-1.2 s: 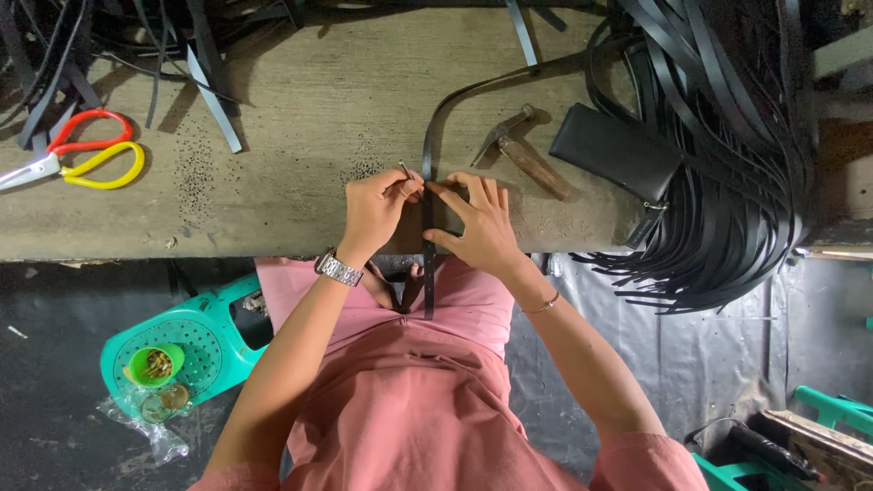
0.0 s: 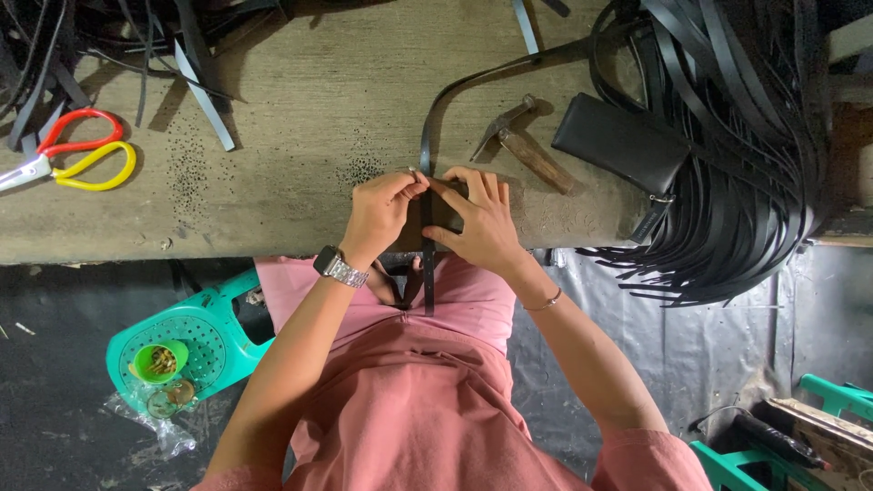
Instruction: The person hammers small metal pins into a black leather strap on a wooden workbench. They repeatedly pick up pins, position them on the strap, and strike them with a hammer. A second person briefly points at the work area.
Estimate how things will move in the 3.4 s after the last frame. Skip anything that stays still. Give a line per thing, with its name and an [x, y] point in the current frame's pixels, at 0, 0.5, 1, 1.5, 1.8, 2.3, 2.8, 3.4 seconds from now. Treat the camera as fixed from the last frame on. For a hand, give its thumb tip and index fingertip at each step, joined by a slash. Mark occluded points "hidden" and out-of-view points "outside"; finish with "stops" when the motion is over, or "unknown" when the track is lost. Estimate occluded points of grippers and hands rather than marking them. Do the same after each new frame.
wooden-handled hammer: [528, 151] [523, 153] [486, 209] [529, 165] [528, 152] stops
thin metal hole punch: [417, 177] [426, 185] [432, 193] [432, 188] [431, 185] [392, 157] [404, 172] [416, 173]
left hand: [424, 181]/[425, 189] [425, 186]/[430, 196] [422, 189]/[427, 200] [427, 191]/[431, 196] [424, 190]/[433, 193] [388, 151]/[404, 164] [409, 171]/[415, 179] [415, 175]/[423, 184]
right hand: [419, 236]/[430, 185] [518, 164]/[536, 155] [466, 227]/[495, 229] [517, 175]/[544, 160] [500, 174]/[495, 151] [425, 206]/[431, 182] [422, 217]/[430, 180] [423, 218]/[430, 180]

